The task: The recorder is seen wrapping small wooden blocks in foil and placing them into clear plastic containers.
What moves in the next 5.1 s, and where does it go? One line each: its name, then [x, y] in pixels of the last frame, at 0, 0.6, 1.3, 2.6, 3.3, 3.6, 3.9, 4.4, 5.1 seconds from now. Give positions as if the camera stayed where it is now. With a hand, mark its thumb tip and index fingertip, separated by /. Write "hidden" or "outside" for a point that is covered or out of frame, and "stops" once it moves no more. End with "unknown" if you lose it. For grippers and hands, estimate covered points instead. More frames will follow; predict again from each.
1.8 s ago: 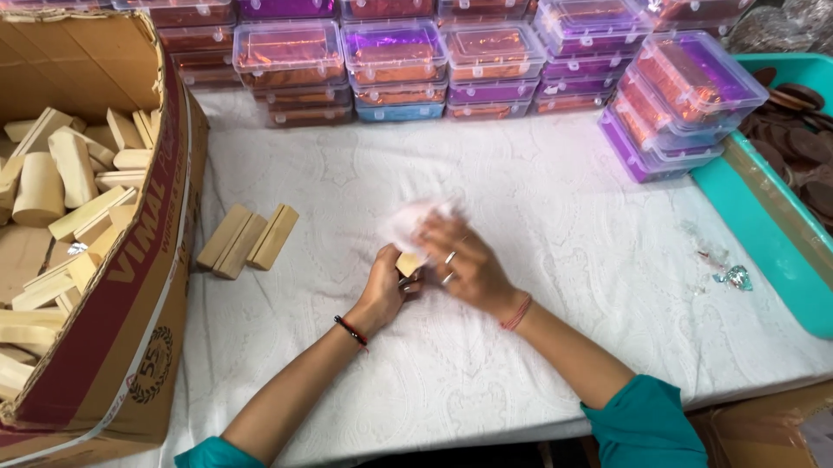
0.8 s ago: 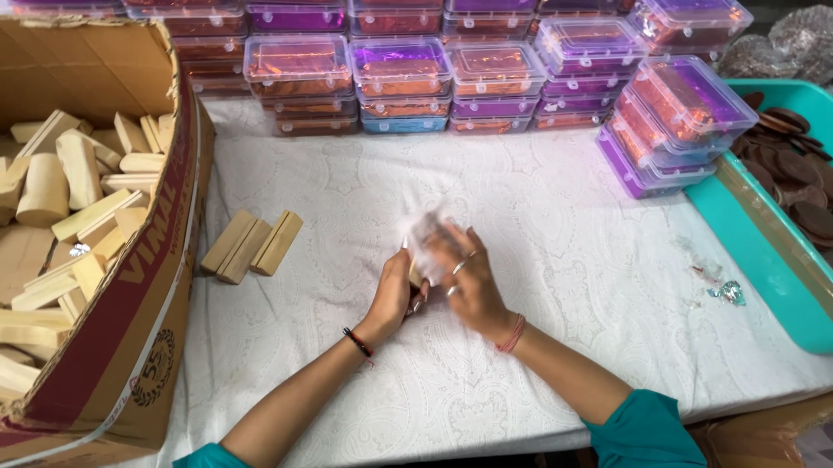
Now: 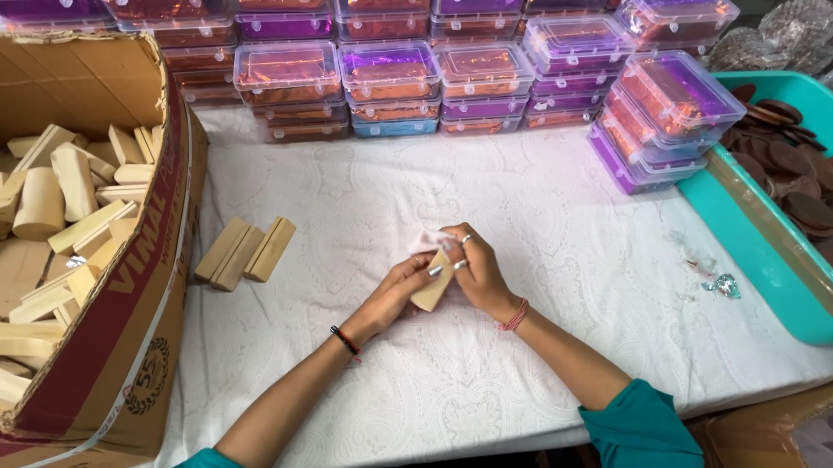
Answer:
white wiping cloth: [432, 243] [414, 236] [443, 242] [448, 248] [390, 262] [394, 278] [430, 239] [436, 245] [508, 204]
pale wooden block: [433, 279] [414, 271] [448, 283] [440, 285] [399, 241] [393, 243] [384, 253] [411, 289] [480, 210]
left hand: [431, 269]/[443, 268] [402, 255]/[420, 258] [432, 272]/[447, 281] [440, 270]/[453, 279] [385, 237]/[422, 229] [380, 231]/[430, 234] [372, 240]/[406, 246] [414, 263]/[429, 267] [309, 227]/[301, 197]
right hand: [447, 246]/[437, 240] [427, 269]/[408, 253] [455, 241]/[447, 245] [453, 238]/[450, 245] [399, 307]/[386, 272] [407, 302]/[400, 292] [440, 269]/[433, 259] [447, 258]/[442, 245] [502, 216]/[499, 194]

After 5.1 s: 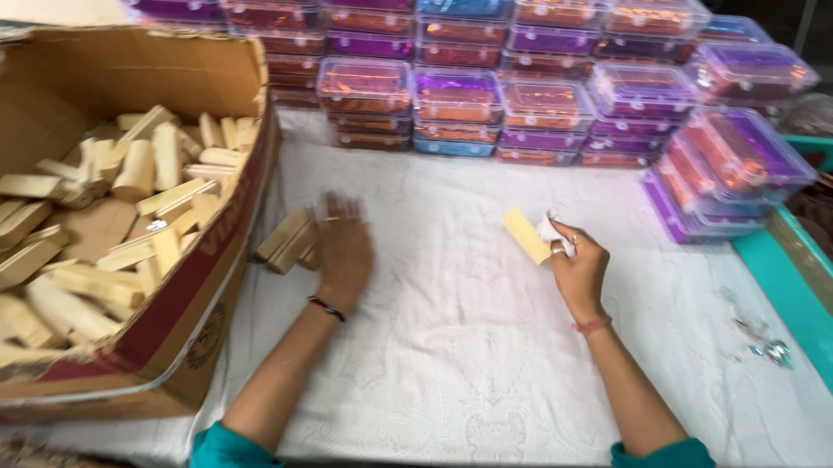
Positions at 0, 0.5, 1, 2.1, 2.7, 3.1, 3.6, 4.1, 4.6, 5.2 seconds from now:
white wiping cloth: [556, 234] [522, 247] [439, 278] [486, 269] [458, 278] [468, 285] [458, 268] [446, 283] [493, 304] [445, 275]
pale wooden block: [310, 252] [406, 232] [450, 270] [467, 309] [447, 303] [450, 314] [447, 299] [451, 274] [467, 319] [457, 269]
left hand: [362, 228]/[359, 200] [398, 239]/[402, 210] [427, 262]/[454, 261] [477, 302]/[482, 293] [440, 267]/[464, 285] [439, 272]/[469, 297] [442, 279]/[461, 298] [441, 279]/[461, 293] [470, 300]/[479, 320] [442, 277]/[468, 283]
right hand: [548, 245]/[547, 223] [526, 265]/[523, 240] [432, 319]/[430, 272] [478, 281]/[479, 278] [451, 301]/[448, 264] [460, 307]/[456, 272] [463, 294]/[452, 266] [451, 306]/[438, 277] [483, 287]/[486, 282] [446, 311]/[437, 278]

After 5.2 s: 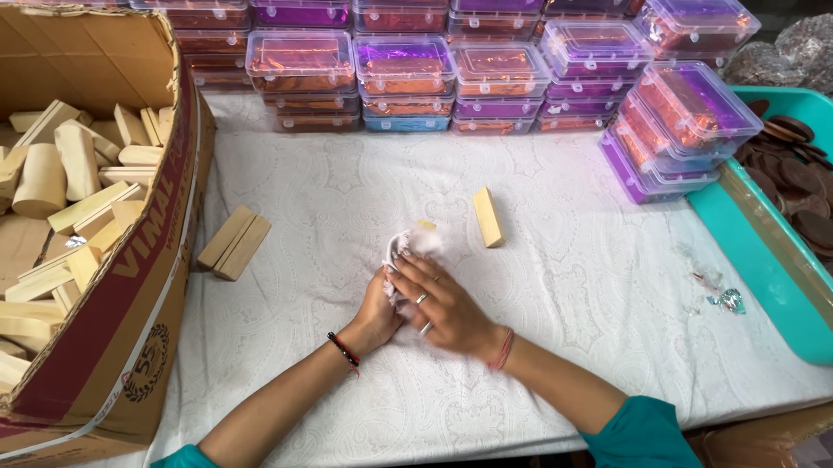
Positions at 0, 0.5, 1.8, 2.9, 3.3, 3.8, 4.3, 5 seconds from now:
white wiping cloth: [406, 256] [419, 263] [423, 267] [442, 242] [429, 263] [497, 235] [445, 279] [452, 292]
pale wooden block: [488, 217] [488, 217] [488, 217] [488, 217] [488, 217] [474, 216] [420, 257] [423, 262]
pale wooden block: [419, 247] hidden [411, 283] [424, 274] [409, 245] [402, 267] stops
left hand: [404, 258]/[432, 260] [407, 260]/[432, 270] [398, 259]/[426, 270] [423, 266]/[436, 280] [397, 245]/[424, 254] [414, 260]/[418, 238] [396, 246]/[409, 235] [427, 266]/[417, 235]
right hand: [411, 294]/[398, 261] [414, 289]/[405, 253] [420, 281]/[410, 248] [461, 248]/[447, 238] [438, 285]/[434, 290] [485, 237]/[500, 224] [425, 288]/[427, 250] [425, 287]/[434, 265]

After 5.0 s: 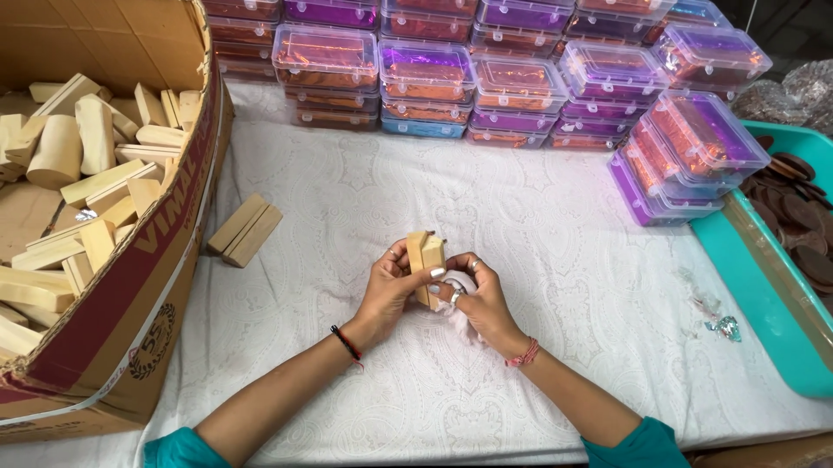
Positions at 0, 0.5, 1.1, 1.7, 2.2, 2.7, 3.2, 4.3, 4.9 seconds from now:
white wiping cloth: [458, 296] [461, 304] [460, 301] [562, 233] [595, 232] [533, 233] [425, 283] [408, 280] [444, 266]
pale wooden block: [433, 264] [438, 262] [443, 264] [548, 217] [585, 222] [594, 229] stops
pale wooden block: [418, 266] [419, 264] [423, 266] [538, 222] [579, 226] [587, 235] stops
pale grooved wooden block: [236, 225] [236, 225] [236, 225] [236, 225] [243, 216] [317, 202] [426, 254] [422, 262] [419, 285]
left hand: [435, 269]/[428, 238] [440, 282]/[437, 250] [443, 284]/[442, 253] [328, 219]/[313, 184] [265, 216]/[239, 219] [326, 200]/[318, 182] [406, 256]/[418, 233] [402, 256]/[423, 249] [419, 270]/[434, 258]
right hand: [432, 289]/[441, 269] [437, 293]/[445, 269] [438, 294]/[434, 273] [546, 240]/[559, 219] [576, 236]/[604, 213] [561, 223]/[550, 201] [439, 288]/[437, 271] [416, 316]/[399, 303] [448, 276]/[442, 251]

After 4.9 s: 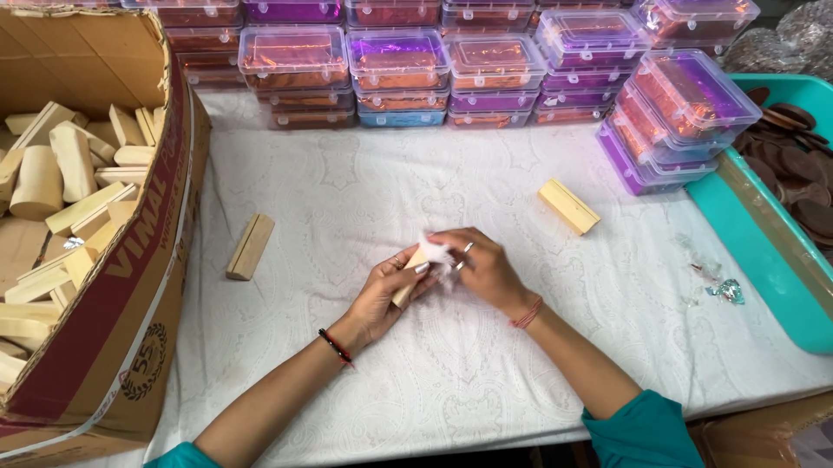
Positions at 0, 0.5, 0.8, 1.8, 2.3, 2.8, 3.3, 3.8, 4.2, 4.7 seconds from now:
white wiping cloth: [436, 255] [420, 236] [391, 260] [395, 261] [422, 245] [412, 256] [395, 269] [428, 236] [420, 241] [448, 241]
pale grooved wooden block: [411, 276] [404, 267] [409, 247] [422, 250] [406, 272] [401, 282] [416, 248] [411, 271] [405, 276] [422, 270]
left hand: [411, 260]/[427, 247] [394, 250]/[417, 248] [384, 247]/[409, 236] [390, 247]/[422, 241] [396, 245]/[424, 248] [397, 248]/[427, 249] [390, 242]/[429, 242] [403, 251]/[426, 246] [397, 251]/[417, 248] [416, 262]/[438, 266]
right hand: [440, 264]/[432, 240] [420, 272]/[402, 255] [408, 303]/[385, 284] [417, 286]/[393, 273] [432, 266]/[422, 243] [427, 287]/[401, 264] [402, 307]/[393, 297] [439, 270]/[424, 250] [432, 279]/[409, 264] [449, 260]/[442, 233]

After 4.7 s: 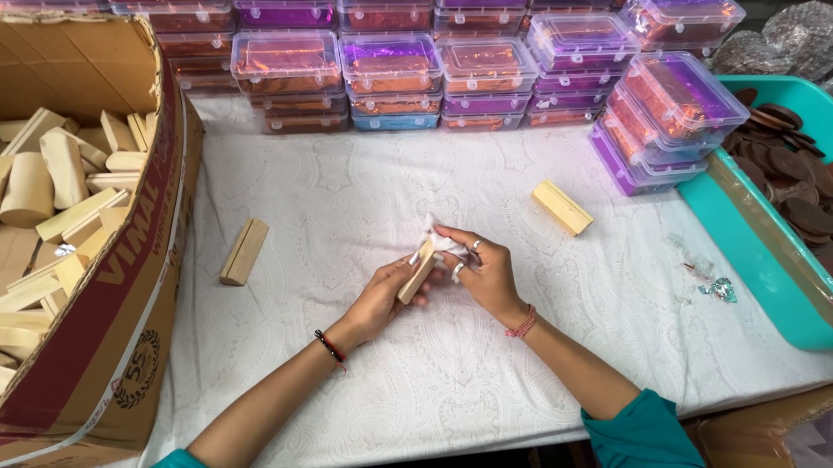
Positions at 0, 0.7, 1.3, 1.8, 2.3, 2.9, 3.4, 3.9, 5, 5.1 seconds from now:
white wiping cloth: [442, 243] [400, 257] [394, 265] [397, 277] [416, 309] [492, 252] [515, 215] [408, 254] [396, 271] [420, 237]
pale grooved wooden block: [418, 272] [394, 281] [388, 252] [400, 250] [386, 252] [490, 201] [505, 201] stops
pale grooved wooden block: [245, 252] [245, 252] [245, 252] [245, 252] [245, 252] [245, 252] [368, 246] [394, 287] [407, 255] [406, 285]
left hand: [412, 264]/[434, 267] [384, 253]/[411, 269] [385, 249]/[414, 253] [390, 249]/[415, 244] [375, 244]/[398, 245] [315, 228]/[300, 200] [361, 233]/[359, 205] [377, 251]/[413, 249] [373, 247]/[417, 256] [381, 250]/[416, 270]
right hand: [445, 261]/[437, 235] [418, 294]/[398, 281] [407, 314]/[396, 290] [419, 304]/[406, 299] [441, 302]/[419, 294] [483, 223]/[490, 197] [500, 223]/[517, 196] [427, 291]/[396, 274] [410, 304]/[388, 293] [425, 275]/[403, 264]

